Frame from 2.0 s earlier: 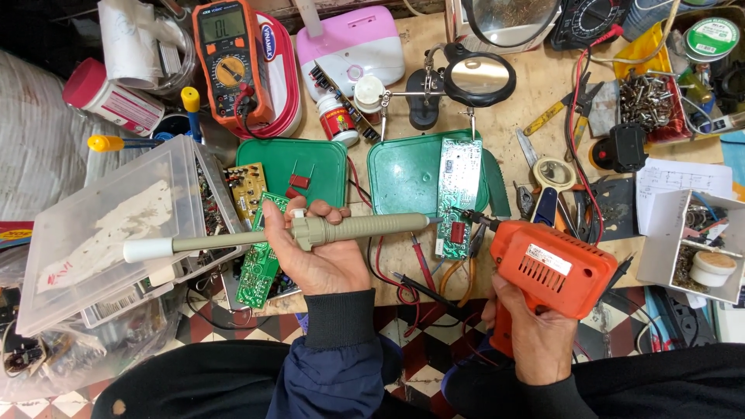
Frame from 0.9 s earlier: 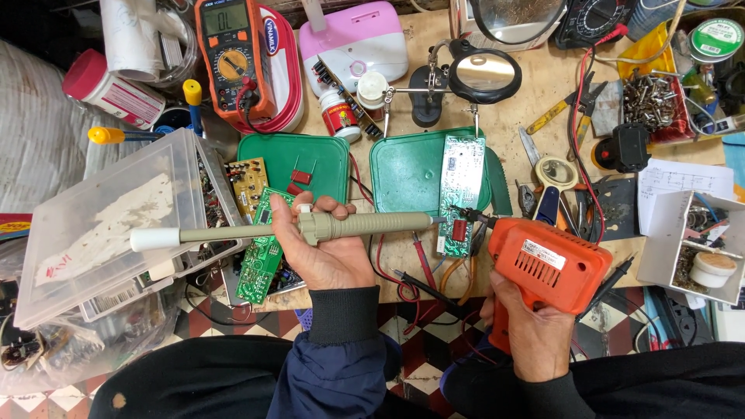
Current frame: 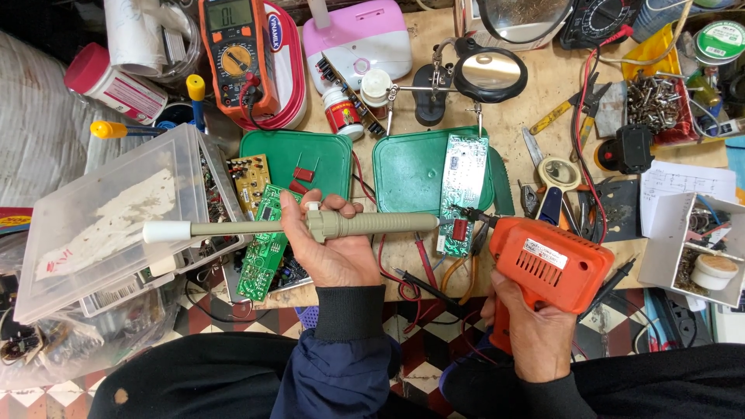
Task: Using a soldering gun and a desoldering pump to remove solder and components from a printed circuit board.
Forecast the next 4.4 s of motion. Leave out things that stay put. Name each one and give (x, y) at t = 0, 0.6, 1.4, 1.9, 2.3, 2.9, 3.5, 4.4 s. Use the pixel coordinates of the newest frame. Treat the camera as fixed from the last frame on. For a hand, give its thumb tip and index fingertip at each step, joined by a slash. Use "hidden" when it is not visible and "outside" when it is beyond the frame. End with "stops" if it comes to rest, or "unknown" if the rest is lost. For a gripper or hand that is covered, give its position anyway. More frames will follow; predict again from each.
beige desoldering pump: (315, 225) (316, 225) (317, 223) (317, 223) (302, 218) (308, 212) (312, 211) (323, 186)
left hand: (280, 201)/(309, 205) (282, 201)/(311, 203) (289, 196)/(313, 193) (289, 195)/(313, 193) (271, 190)/(297, 186) (277, 185)/(303, 180) (282, 183)/(307, 182) (318, 148)/(332, 154)

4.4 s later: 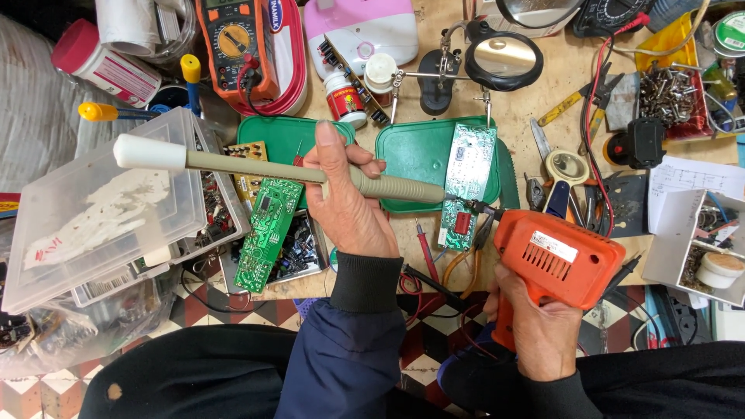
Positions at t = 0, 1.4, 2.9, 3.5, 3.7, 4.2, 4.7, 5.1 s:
beige desoldering pump: (326, 177) (262, 220) (420, 219) (435, 218) (435, 218) (423, 220) (315, 213) (373, 200)
orange soldering gun: (549, 262) (599, 286) (567, 254) (566, 253) (560, 251) (573, 256) (602, 214) outside
left hand: (323, 137)/(336, 144) (276, 174)/(278, 179) (443, 211)/(435, 198) (454, 208)/(451, 198) (454, 209)/(452, 199) (444, 208)/(439, 198) (341, 207)/(314, 179) (391, 204)/(355, 171)
right hand: (504, 272)/(510, 264) (541, 289)/(565, 264) (523, 267)/(533, 247) (524, 265)/(536, 245) (520, 263)/(530, 246) (526, 268)/(531, 255) (573, 223)/(544, 221) (740, 230)/(716, 213)

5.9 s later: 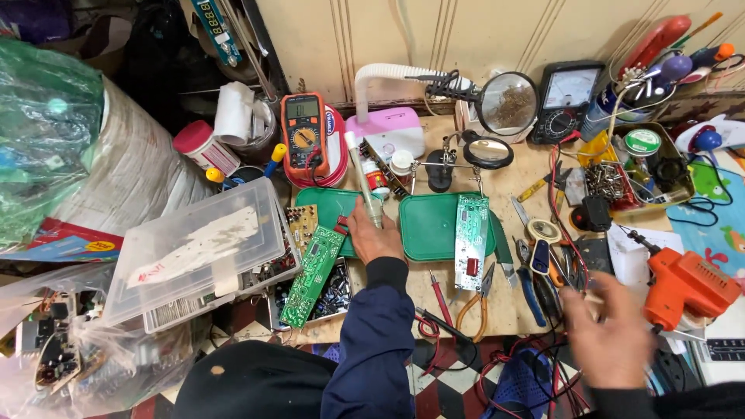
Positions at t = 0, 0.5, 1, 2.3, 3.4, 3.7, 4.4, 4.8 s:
green circuit board with red capacitor: (470, 242) (470, 242) (481, 244) (476, 246) (471, 246) (471, 244) (455, 234) (462, 246)
left hand: (385, 221)/(360, 197) (379, 219)/(357, 194) (449, 260)/(449, 248) (456, 257)/(456, 250) (467, 255)/(458, 251) (470, 256)/(460, 252) (470, 280)/(454, 256) (471, 286)/(472, 263)
right hand: (569, 295)/(595, 275) (458, 270)/(492, 252) (468, 274)/(497, 245) (463, 276)/(490, 246) (482, 192)/(486, 203) (475, 186)/(479, 195) (476, 270)/(460, 251) (483, 320)/(485, 274)

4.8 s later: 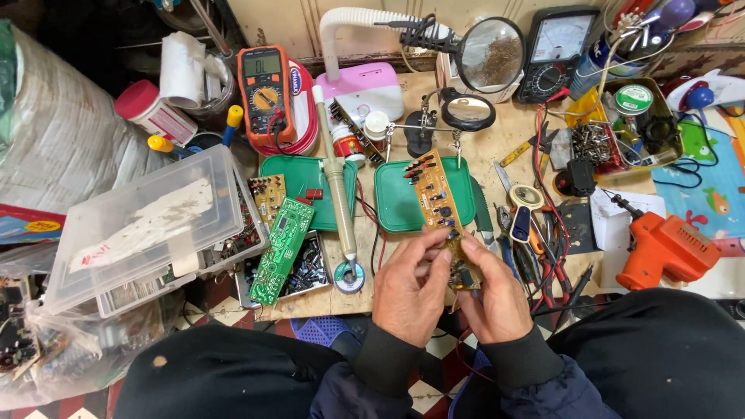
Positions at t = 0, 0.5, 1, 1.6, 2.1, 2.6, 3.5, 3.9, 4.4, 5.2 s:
green circuit board with red capacitor: (440, 215) (434, 222) (431, 224) (433, 225) (433, 225) (434, 225) (426, 236) (425, 237) (429, 228) (446, 221)
left hand: (447, 260)/(449, 234) (449, 260)/(445, 241) (444, 257)/(440, 245) (442, 258)/(441, 242) (444, 252)/(442, 238) (434, 250)/(433, 238) (439, 256)/(434, 206) (433, 256)/(429, 204) (437, 255)/(413, 224) (442, 273)/(441, 247)
right hand: (462, 293)/(465, 245) (470, 303)/(463, 248) (468, 300)/(457, 251) (461, 266)/(450, 247) (455, 290)/(455, 244) (457, 302)/(466, 250) (466, 265)/(449, 249) (464, 264)/(444, 256) (461, 265)/(441, 241) (454, 272)/(462, 229)

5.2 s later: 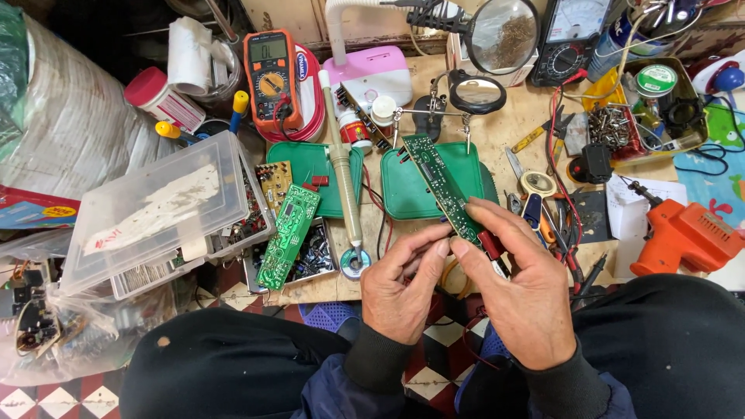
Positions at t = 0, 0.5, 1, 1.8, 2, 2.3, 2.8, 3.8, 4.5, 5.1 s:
left hand: (447, 256)/(446, 230) (442, 251)/(444, 234) (436, 250)/(442, 231) (434, 246)/(432, 237) (433, 247)/(431, 237) (434, 247)/(433, 234) stops
right hand: (459, 255)/(468, 212) (456, 255)/(468, 215) (452, 257)/(475, 211) (443, 262)/(463, 207) (444, 262)/(465, 209) (443, 261)/(475, 206) (447, 260)/(479, 204) (452, 260)/(465, 218) (444, 259)/(469, 212) (443, 258)/(468, 213)

